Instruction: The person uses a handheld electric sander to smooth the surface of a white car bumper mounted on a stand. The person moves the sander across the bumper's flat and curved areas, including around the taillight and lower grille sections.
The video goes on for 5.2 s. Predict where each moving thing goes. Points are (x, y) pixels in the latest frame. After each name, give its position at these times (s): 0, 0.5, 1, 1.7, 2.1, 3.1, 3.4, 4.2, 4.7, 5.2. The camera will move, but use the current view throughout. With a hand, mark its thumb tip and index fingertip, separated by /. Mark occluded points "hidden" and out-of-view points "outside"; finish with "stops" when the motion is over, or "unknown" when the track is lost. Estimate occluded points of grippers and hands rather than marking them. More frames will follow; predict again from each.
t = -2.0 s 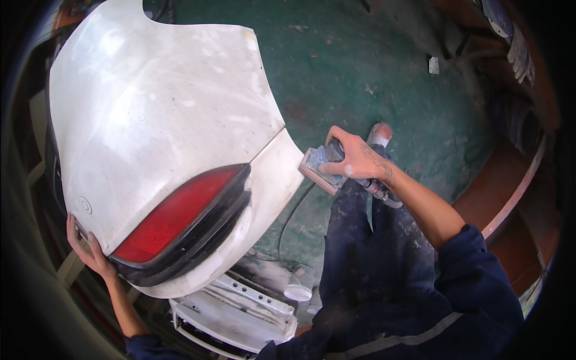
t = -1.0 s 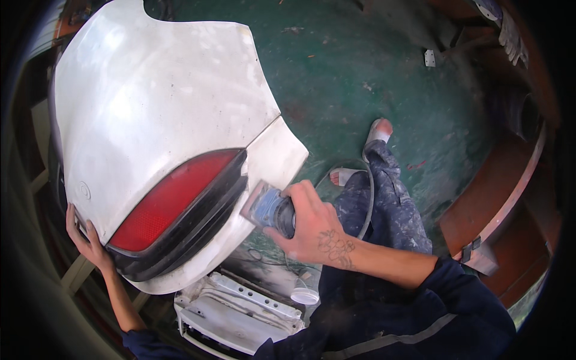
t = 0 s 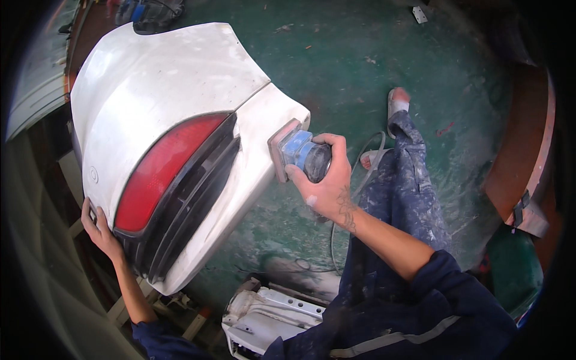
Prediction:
blue and black handheld sander: (300, 153) (251, 228) (268, 203) (285, 175) (266, 204) (258, 193) (282, 160) (281, 178) (278, 185) (259, 198)
long gray sander hose: (373, 162) (356, 181) (352, 203) (349, 196) (345, 192) (353, 208) (357, 199) (351, 197) (350, 198) (343, 206)
right hand: (288, 175)/(316, 143) (249, 245)/(270, 218) (260, 223)/(290, 191) (271, 193)/(304, 167) (253, 219)/(285, 199) (252, 209)/(284, 176) (267, 179)/(302, 149) (269, 202)/(298, 171) (268, 207)/(299, 177) (255, 218)/(284, 184)

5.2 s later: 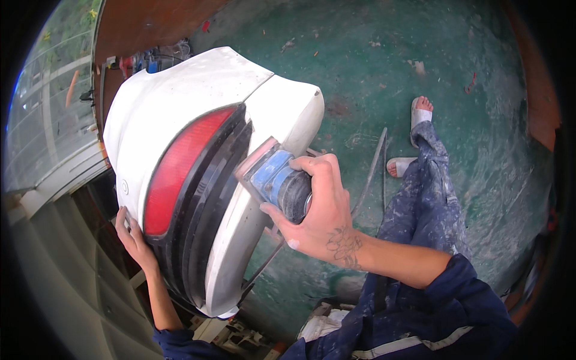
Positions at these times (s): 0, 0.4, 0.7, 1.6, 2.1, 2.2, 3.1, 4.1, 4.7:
blue and black handheld sander: (275, 178) (248, 227) (254, 239) (240, 262) (287, 150) (259, 186) (298, 186) (337, 109) (234, 296)
long gray sander hose: (371, 174) (362, 187) (359, 188) (354, 188) (365, 161) (361, 171) (358, 153) (349, 180) (316, 258)
left hand: (130, 221)/(124, 209) (130, 222)/(123, 209) (130, 222)/(124, 209) (130, 220)/(124, 208) (129, 220)/(123, 208) (129, 220)/(124, 209) (129, 223)/(123, 211) (128, 220)/(122, 209) (134, 240)/(125, 231)
right hand: (274, 205)/(298, 156) (264, 250)/(263, 219) (265, 255)/(262, 234) (255, 267)/(246, 249) (273, 179)/(303, 134) (257, 215)/(281, 165) (286, 207)/(315, 175) (328, 112)/(348, 102) (260, 292)/(236, 296)

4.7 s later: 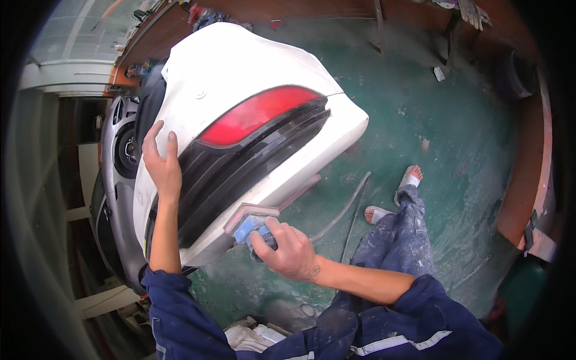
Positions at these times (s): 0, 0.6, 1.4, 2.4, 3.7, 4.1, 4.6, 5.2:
blue and black handheld sander: (251, 229) (222, 248) (226, 247) (227, 253) (236, 246) (315, 185) (203, 252) (248, 201)
long gray sander hose: (342, 213) (305, 258) (264, 272) (273, 263) (298, 242) (304, 258) (327, 275) (444, 238)
left hand: (171, 139)/(162, 128) (347, 295)/(352, 293) (245, 287)/(249, 284) (257, 290)/(259, 289) (276, 288)/(276, 285) (282, 294)/(283, 292) (333, 291)/(340, 259) (401, 264)/(392, 260)
right hand: (270, 238)/(263, 224) (236, 259)/(217, 251) (234, 253)/(222, 251) (226, 255)/(235, 256) (239, 251)/(246, 245) (305, 191)/(335, 180) (221, 263)/(203, 242) (249, 215)/(242, 182)

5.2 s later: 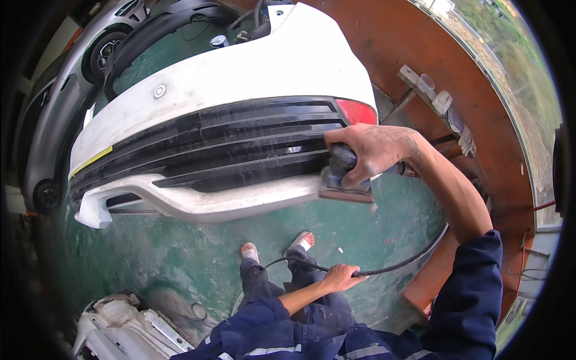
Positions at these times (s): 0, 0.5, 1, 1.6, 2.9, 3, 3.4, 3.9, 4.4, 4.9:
blue and black handheld sander: (345, 175) (351, 170) (277, 187) (204, 202) (155, 204) (145, 196) (197, 216) (237, 219) (158, 199) (165, 199)
long gray sander hose: (403, 264) (417, 263) (402, 287) (366, 333) (305, 330) (307, 325) (317, 321) (246, 304) (173, 289) (168, 278)
left hand: (365, 278)/(353, 276) (364, 280)/(352, 280) (329, 288)/(312, 288) (282, 305)/(264, 299) (259, 299)/(251, 294) (257, 299)/(249, 295) (264, 303)/(251, 299) (200, 288)/(193, 281) (148, 269)/(140, 262) (142, 261)/(138, 255)
right hand: (348, 187)/(338, 157) (356, 179)/(349, 153) (264, 188)/(286, 158) (193, 197)/(221, 174) (160, 219)/(160, 197) (151, 207)/(150, 188) (205, 236)/(198, 221) (236, 229)/(242, 223) (160, 210)/(157, 204) (166, 208)/(162, 207)

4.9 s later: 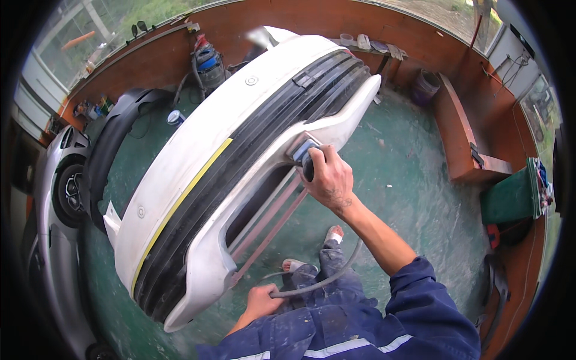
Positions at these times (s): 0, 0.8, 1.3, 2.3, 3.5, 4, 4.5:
blue and black handheld sander: (306, 152) (280, 172) (276, 178) (240, 192) (350, 146) (339, 154) (327, 168)
long gray sander hose: (324, 283) (315, 299) (310, 301) (339, 307) (315, 273) (294, 278) (267, 286)
left hand: (285, 297)/(276, 298) (272, 301)/(256, 305) (272, 309)/(258, 314) (282, 296)/(268, 301) (275, 296)/(261, 304) (256, 304)/(246, 307) (231, 313)/(220, 315)
right hand: (305, 170)/(312, 154) (277, 187)/(294, 167) (272, 191)/(289, 172) (245, 198)/(248, 175) (344, 146)/(364, 143) (335, 156)/(351, 156) (325, 169)/(336, 169)

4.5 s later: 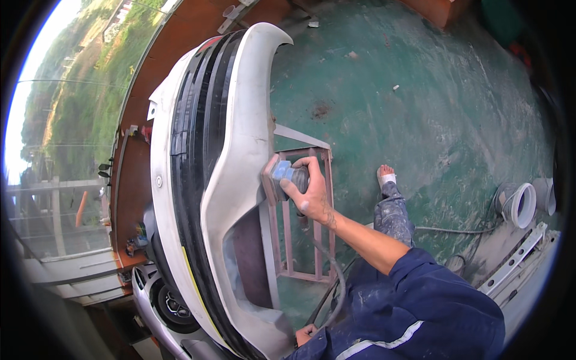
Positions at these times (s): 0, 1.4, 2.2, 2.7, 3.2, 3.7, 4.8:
blue and black handheld sander: (284, 177) (258, 133) (238, 66) (237, 22) (180, 81) (181, 84) (163, 141)
long gray sander hose: (342, 286) (331, 262) (388, 138) (344, 34) (271, 10) (233, 18) (223, 77)
left hand: (323, 329)/(315, 336) (323, 307)/(318, 309) (387, 193)/(378, 206) (363, 74)/(360, 88) (303, 13)/(308, 23) (276, 10)/(286, 18) (272, 45)/(281, 51)
right hand: (281, 183)/(297, 166) (255, 140)/(272, 114) (251, 74)/(243, 51) (233, 21)/(233, 14) (187, 76)/(172, 83) (188, 72)/(172, 89) (156, 145)/(148, 154)

